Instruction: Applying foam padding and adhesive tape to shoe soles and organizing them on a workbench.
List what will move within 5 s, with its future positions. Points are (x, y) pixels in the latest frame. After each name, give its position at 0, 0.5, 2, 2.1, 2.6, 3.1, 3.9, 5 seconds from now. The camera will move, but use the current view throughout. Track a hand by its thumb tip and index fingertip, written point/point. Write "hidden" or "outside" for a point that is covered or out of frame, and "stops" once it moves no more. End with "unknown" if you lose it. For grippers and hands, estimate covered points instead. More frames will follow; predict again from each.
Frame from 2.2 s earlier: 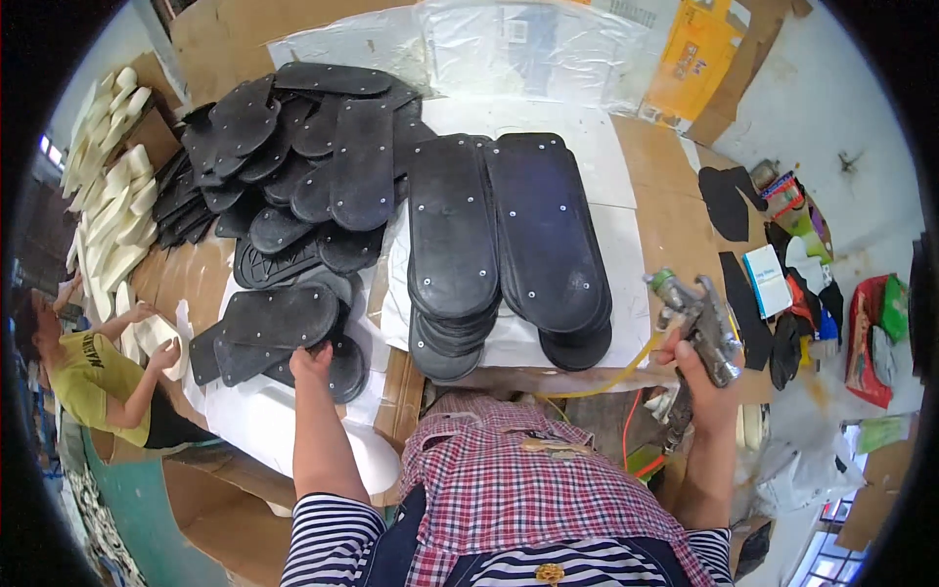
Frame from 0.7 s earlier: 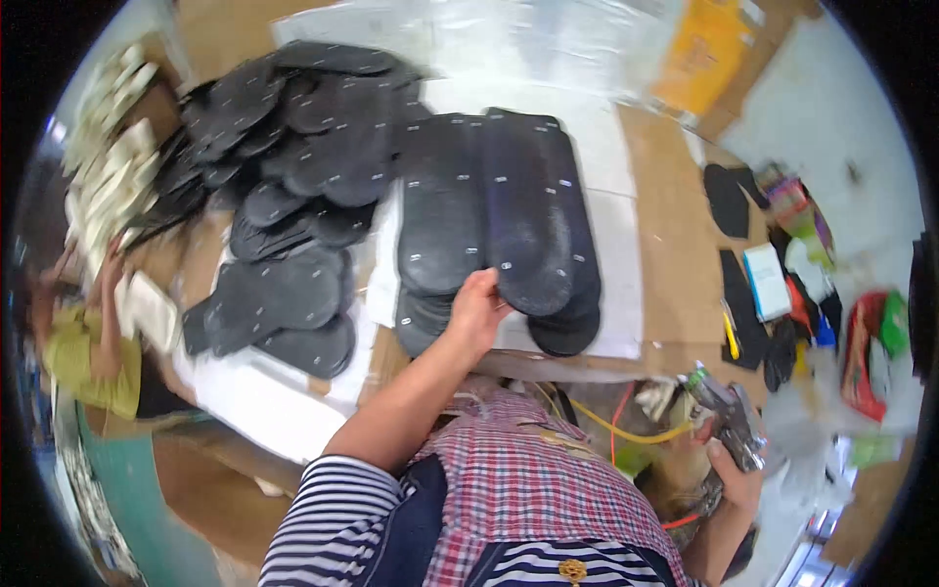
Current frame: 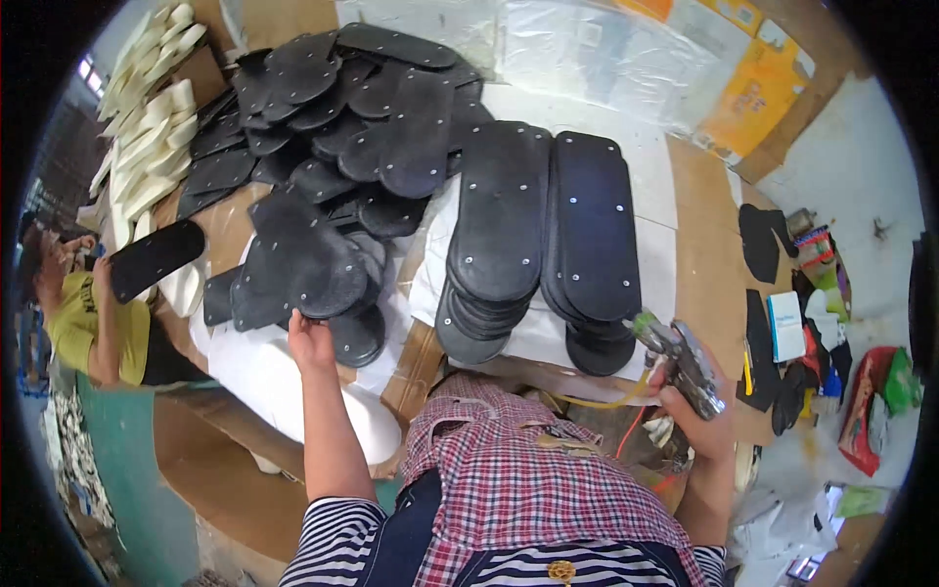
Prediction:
metal spray gun: (682, 362) (694, 353) (671, 376) (666, 371) (667, 376) (673, 375) (702, 373) (687, 426)
black shoe sole: (499, 210) (499, 210) (463, 213) (486, 215) (492, 201) (343, 56) (314, 129) (314, 129)
black shoe sole: hidden hidden hidden hidden hidden (504, 217) (504, 217) (486, 203)
left hand: (294, 308)/(300, 294) (331, 302)/(334, 302) (423, 283)/(428, 278) (444, 292)/(453, 291) (438, 249)/(452, 256) (274, 135)/(309, 105) (344, 275)/(355, 273) (437, 249)/(433, 256)
right hand: (663, 392)/(676, 334) (669, 376)/(682, 328) (651, 405)/(667, 354) (646, 400)/(662, 349) (643, 400)/(665, 351) (650, 401)/(673, 349) (671, 401)/(694, 349) (661, 457)/(682, 399)

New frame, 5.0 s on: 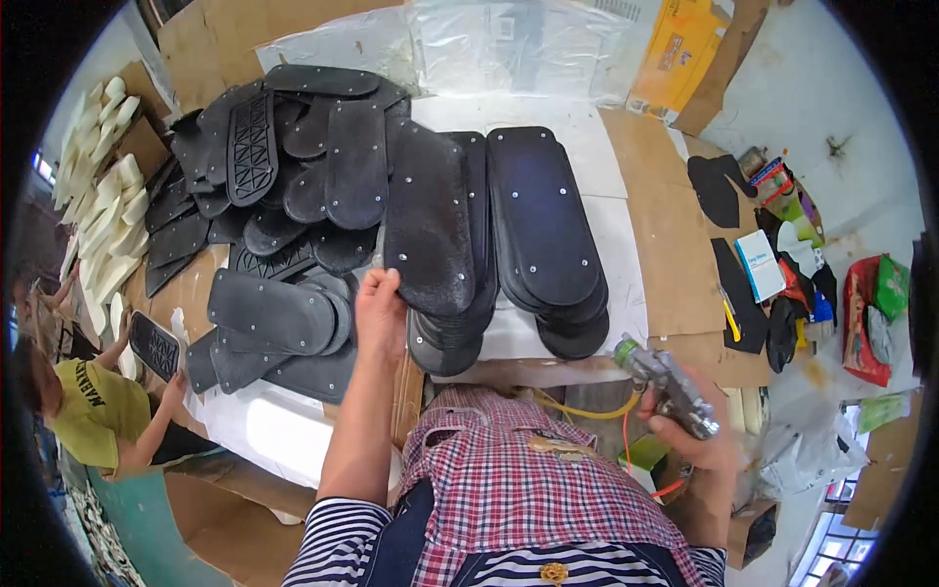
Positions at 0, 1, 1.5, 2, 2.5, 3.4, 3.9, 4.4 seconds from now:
metal spray gun: (671, 387) (691, 340) (670, 410) (690, 395) (666, 357) (723, 341) (715, 443) (748, 423)
black shoe sole: (428, 217) (237, 148) stops
black shoe sole: hidden (446, 219) (446, 219) (450, 219) (441, 205) (232, 123) stops
left hand: (389, 272)/(387, 280) (328, 297)/(336, 294) (377, 282)/(380, 282) (409, 281)/(413, 279) (406, 252)/(412, 249) (412, 269)/(419, 266) (468, 311)/(470, 305) (520, 303)/(512, 294)
right hand: (651, 424)/(659, 361) (666, 373)/(682, 315) (661, 444)/(657, 390) (672, 430)/(677, 371) (651, 395)/(657, 334) (701, 365)/(710, 334) (700, 472)/(712, 416) (728, 452)/(742, 399)

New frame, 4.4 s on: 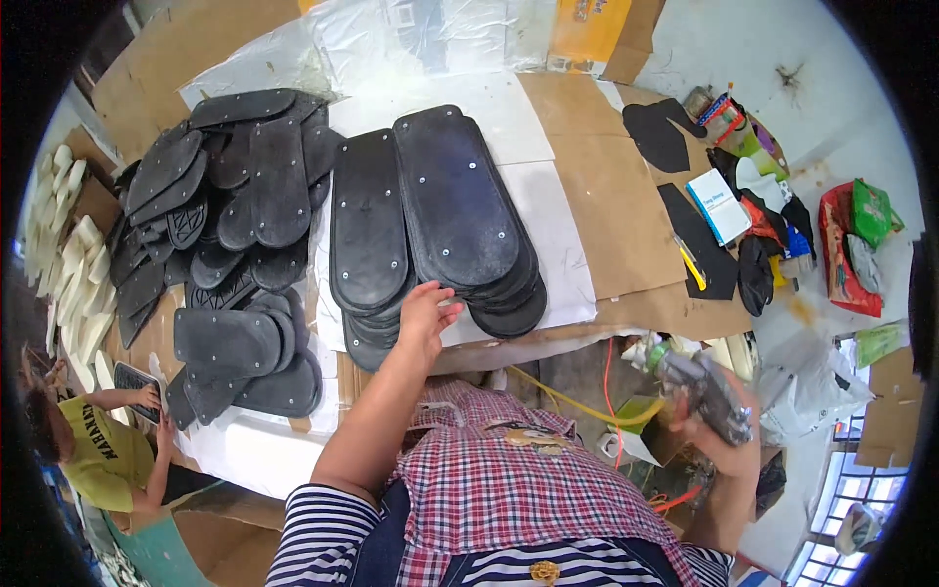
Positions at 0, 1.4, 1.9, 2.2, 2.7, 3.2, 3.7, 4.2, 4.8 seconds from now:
metal spray gun: (704, 389) (570, 245) (575, 270) (569, 279) (572, 271) (629, 312) (664, 415) (679, 311) (527, 227)
black shoe sole: (456, 195) (449, 207) (249, 311) (195, 323) (198, 310) stops
left hand: (442, 290)/(437, 282) (412, 255)/(425, 252) (245, 376)/(250, 367) (194, 363)/(205, 352) (255, 340)/(261, 339) (281, 317)/(289, 313) (363, 293)/(370, 290) (421, 270)/(417, 258) (435, 262)/(430, 257)
right hand: (683, 426)/(694, 361) (565, 264)/(566, 248) (562, 289)/(565, 261) (550, 308)/(562, 268) (540, 304)/(560, 255) (601, 344)/(615, 300) (647, 450)/(655, 384) (654, 339)/(661, 287) (523, 247)/(518, 216)

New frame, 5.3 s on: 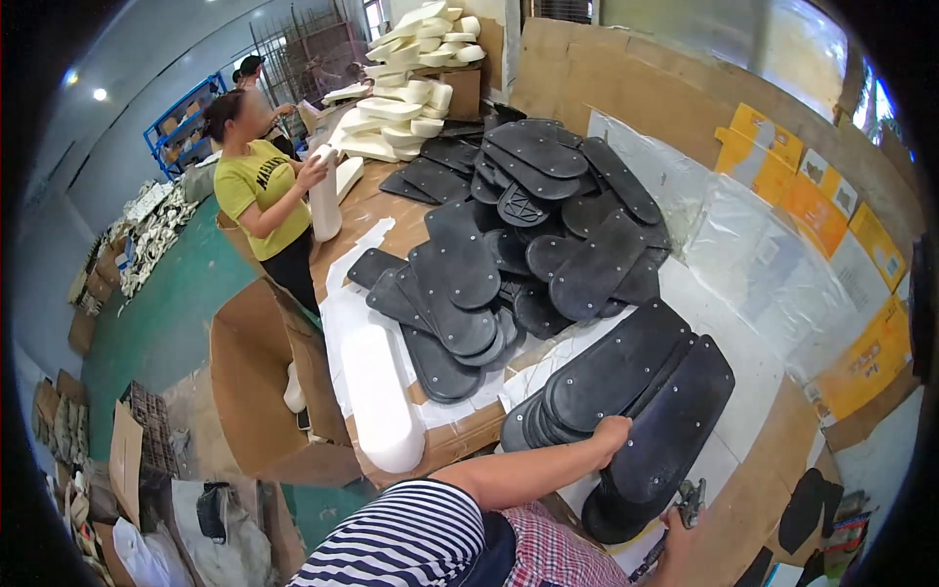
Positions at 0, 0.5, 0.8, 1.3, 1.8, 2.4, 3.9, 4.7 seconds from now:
metal spray gun: (690, 502) (694, 532) (685, 531) (692, 566) outside outside outside outside
black shoe sole: (672, 418) (621, 198) (569, 142) stops
black shoe sole: hidden (667, 421) (667, 421) (667, 421) (667, 421) (666, 423) (431, 204) hidden
left hand: (629, 421)/(632, 428) (543, 210)/(579, 222) (518, 285)/(529, 290) (539, 387)/(544, 392) (552, 384)/(555, 388) (596, 442)/(602, 444) (584, 400)/(588, 406) (601, 433)/(604, 434)
right hand: (672, 513)/(692, 497) (673, 534)/(688, 525) (665, 535)/(696, 513) (666, 567)/(706, 547) outside outside outside outside

